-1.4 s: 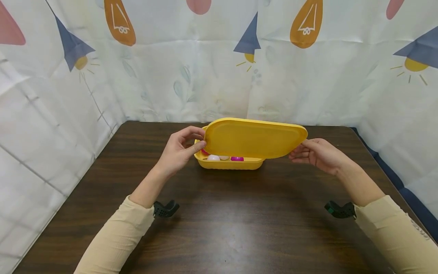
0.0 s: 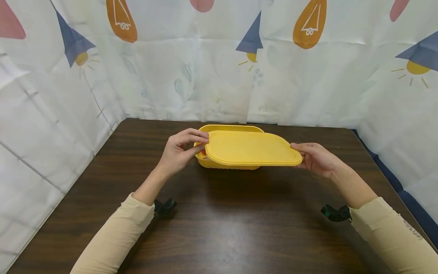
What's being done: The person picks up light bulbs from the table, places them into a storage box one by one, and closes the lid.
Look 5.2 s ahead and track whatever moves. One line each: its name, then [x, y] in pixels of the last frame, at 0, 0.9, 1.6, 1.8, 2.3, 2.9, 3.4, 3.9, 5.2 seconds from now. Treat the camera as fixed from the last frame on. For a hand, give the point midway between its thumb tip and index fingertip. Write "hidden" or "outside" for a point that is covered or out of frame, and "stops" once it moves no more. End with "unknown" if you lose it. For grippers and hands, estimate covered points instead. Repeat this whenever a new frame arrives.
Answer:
yellow plastic box lid: [253, 148] [251, 145] [247, 145] [245, 145] [244, 143] [239, 140] [236, 138] [232, 139] [231, 142]
left hand: [199, 146] [200, 139] [197, 137] [196, 137] [195, 140] [193, 136] [191, 134] [189, 136] [189, 140]
right hand: [286, 150] [284, 144] [280, 145] [280, 145] [276, 143] [272, 139] [267, 138] [262, 140] [261, 142]

